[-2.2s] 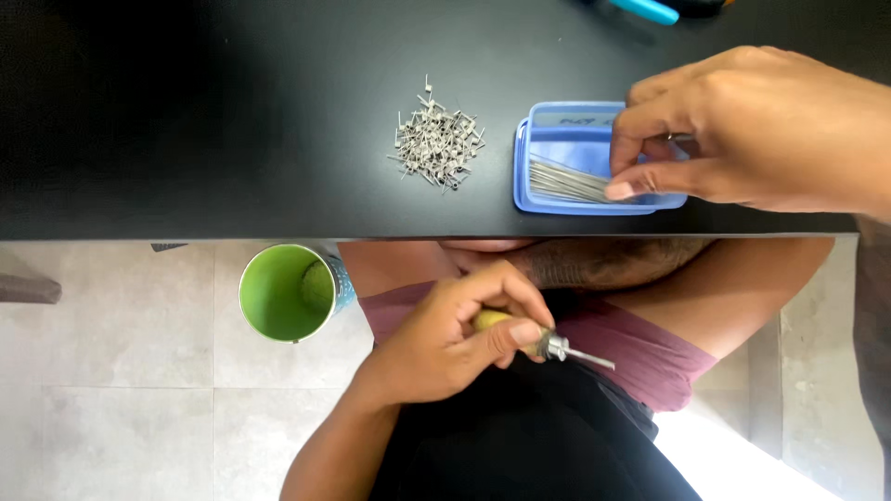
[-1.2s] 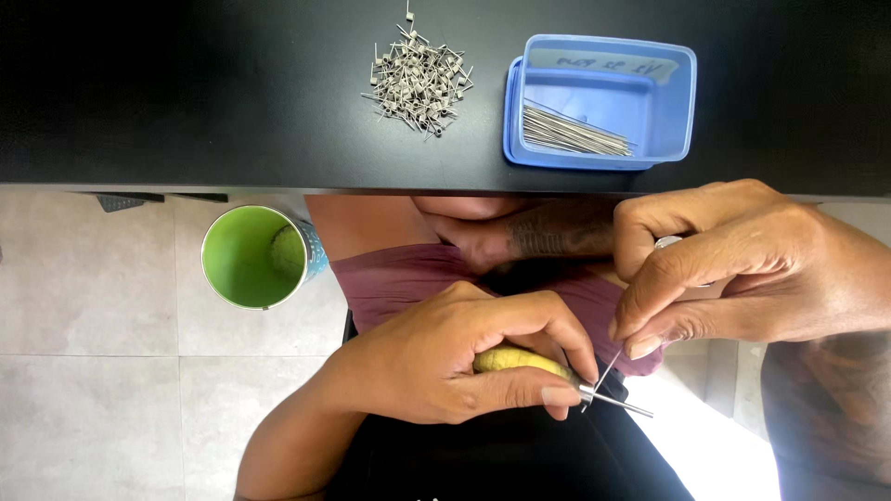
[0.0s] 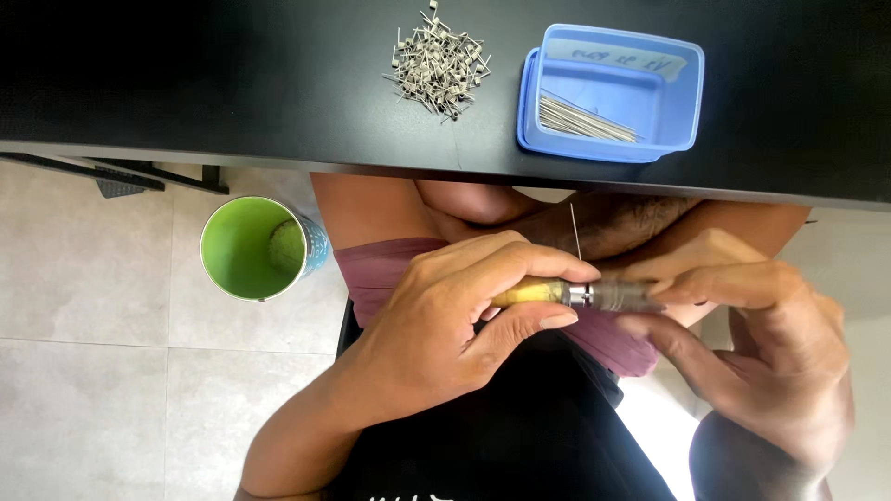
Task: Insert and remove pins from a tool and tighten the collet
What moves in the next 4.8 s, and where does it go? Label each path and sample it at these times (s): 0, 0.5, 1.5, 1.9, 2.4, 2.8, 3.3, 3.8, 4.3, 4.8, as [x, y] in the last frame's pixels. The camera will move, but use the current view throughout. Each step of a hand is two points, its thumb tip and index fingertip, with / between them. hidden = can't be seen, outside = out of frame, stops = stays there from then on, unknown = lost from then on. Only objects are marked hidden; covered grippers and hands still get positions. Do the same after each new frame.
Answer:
yellow-handled coiling tool: [551, 291] [570, 297] [581, 295] [582, 277] [586, 270] [528, 216] [384, 101] [554, 252] [561, 283] [561, 315]
dark metal winding sleeve: [626, 296] [639, 297] [647, 292] [648, 276] [655, 272] [646, 256] hidden hidden hidden hidden
thin metal wire pin: [576, 241] [626, 279] [616, 264] [616, 265] [619, 277] [588, 225] hidden hidden hidden hidden
left hand: [571, 313]/[589, 274] [577, 296]/[590, 290] [576, 287]/[592, 283] [582, 272]/[598, 263] [591, 268]/[609, 259] [566, 197]/[507, 198] [398, 57]/[357, 88] [558, 242]/[559, 244] [580, 283]/[590, 283] [575, 330]/[582, 321]
right hand: [631, 326]/[673, 295] [642, 327]/[639, 286] [653, 313]/[670, 280] [650, 293]/[669, 263] [627, 289]/[651, 274] [636, 286]/[654, 249] [613, 135]/[651, 120] [648, 127]/[669, 121] [654, 266]/[672, 286] [617, 297]/[640, 329]

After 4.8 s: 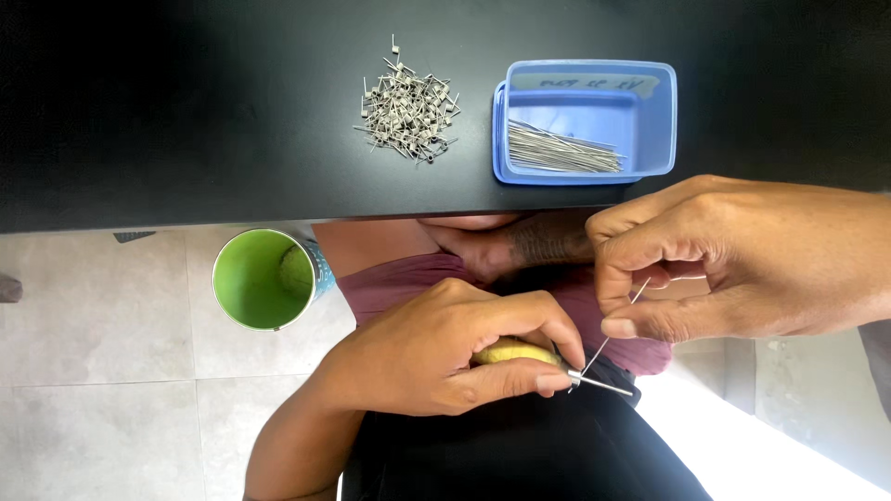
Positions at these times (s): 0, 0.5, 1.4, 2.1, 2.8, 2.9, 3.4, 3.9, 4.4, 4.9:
yellow-handled coiling tool: [546, 363] [506, 293] [533, 294] [560, 281] [558, 278] [557, 275] [559, 274] [529, 257] [343, 161] [499, 307]
dark metal winding sleeve: hidden [669, 299] [624, 284] [633, 272] [632, 276] [636, 270] [638, 270] [634, 263] [654, 241] [678, 214]
thin metal wire pin: [607, 338] [532, 228] [585, 335] [601, 309] [592, 301] [597, 293] [597, 288] [581, 260] hidden hidden
left hand: [560, 381]/[569, 366] [526, 308]/[549, 294] [551, 300]/[565, 278] [557, 279]/[588, 258] [543, 274]/[596, 261] [555, 271]/[591, 252] [548, 274]/[591, 254] [555, 264]/[509, 240] [349, 114]/[303, 157] [502, 288]/[490, 285]
right hand: [604, 335]/[632, 363] [665, 312]/[655, 293] [635, 311]/[646, 276] [636, 280]/[667, 266] [660, 278]/[655, 293] [625, 308]/[655, 247] [613, 318]/[648, 227] [628, 287]/[632, 245] [607, 131]/[612, 124] [612, 143]/[616, 132]

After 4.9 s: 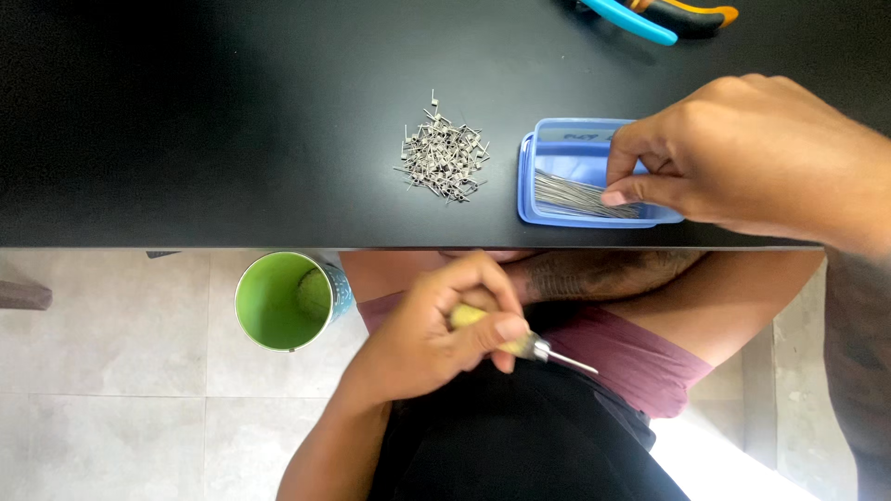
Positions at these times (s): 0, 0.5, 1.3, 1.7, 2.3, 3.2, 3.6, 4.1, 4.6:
yellow-handled coiling tool: [518, 341] [542, 366] [555, 406] [532, 357] [531, 332] [568, 327] [565, 322] stops
dark metal winding sleeve: [682, 265] [707, 238] [652, 299] [689, 251] [619, 326] [632, 325] [637, 319] stops
thin metal wire pin: hidden [597, 304] [602, 408] [568, 290] [552, 283] [589, 364] [595, 347] [608, 345] [600, 332]
left hand: [521, 323]/[510, 320] [553, 379]/[570, 363] [571, 432]/[590, 410] [551, 371]/[578, 355] [545, 345]/[569, 314] [536, 324]/[592, 311] [565, 327]/[581, 301] [542, 320]/[608, 309] [542, 321]/[604, 304]
right hand: [623, 197]/[627, 186] [642, 305]/[654, 305] [632, 385]/[612, 379] [643, 268]/[636, 257] [610, 375]/[654, 330] [657, 331]/[657, 334] [660, 331]/[652, 316] [665, 321]/[672, 348] [676, 327]/[647, 320]

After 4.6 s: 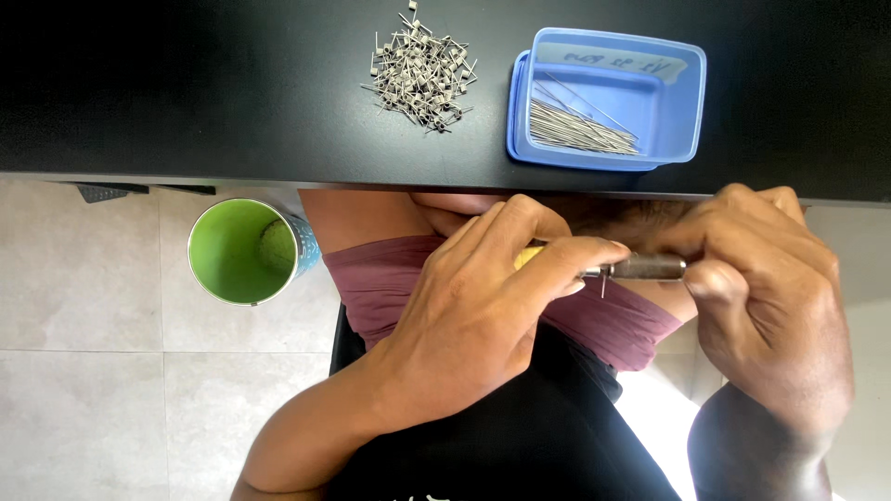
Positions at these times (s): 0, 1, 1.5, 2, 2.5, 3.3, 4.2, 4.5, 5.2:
yellow-handled coiling tool: [568, 266] [410, 169] [446, 238] [540, 315] [556, 363] [569, 382] [537, 289] [549, 285] [577, 272]
dark metal winding sleeve: [649, 267] [750, 164] [746, 144] [742, 124] hidden hidden [670, 282] [638, 285] [641, 269]
thin metal wire pin: hidden hidden hidden [620, 168] [611, 368] [628, 368] [566, 218] [575, 228] [635, 257]
left hand: [537, 269]/[614, 249] [422, 124]/[383, 149] [450, 200]/[421, 205] [539, 345]/[563, 301] [578, 368]/[587, 362] [589, 405]/[620, 405] [554, 302]/[580, 281] [567, 303]/[591, 268] [562, 262]/[591, 256]
right hand: [700, 275]/[652, 270] [697, 171]/[658, 150] [609, 135]/[631, 122] [640, 191]/[642, 178] [641, 350]/[638, 342] [641, 359]/[643, 350] [664, 306]/[680, 268] [625, 330]/[670, 280] [633, 311]/[672, 250]

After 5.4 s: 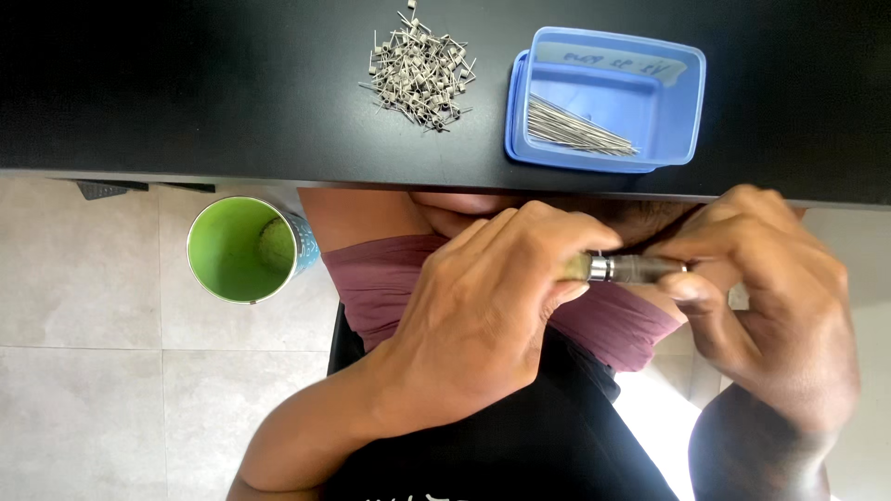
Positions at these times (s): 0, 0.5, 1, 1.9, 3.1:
yellow-handled coiling tool: [575, 267] [580, 269] [567, 264] [574, 261] [513, 292]
thin metal wire pin: [611, 269] [600, 303] [601, 291] [611, 264] hidden
left hand: [571, 269]/[600, 238] [551, 254]/[614, 246] [538, 258]/[615, 249] [582, 279]/[589, 242] [527, 284]/[515, 267]
right hand: [668, 291]/[664, 260] [677, 272]/[665, 288] [677, 273]/[668, 287] [650, 284]/[640, 277] [620, 137]/[637, 126]

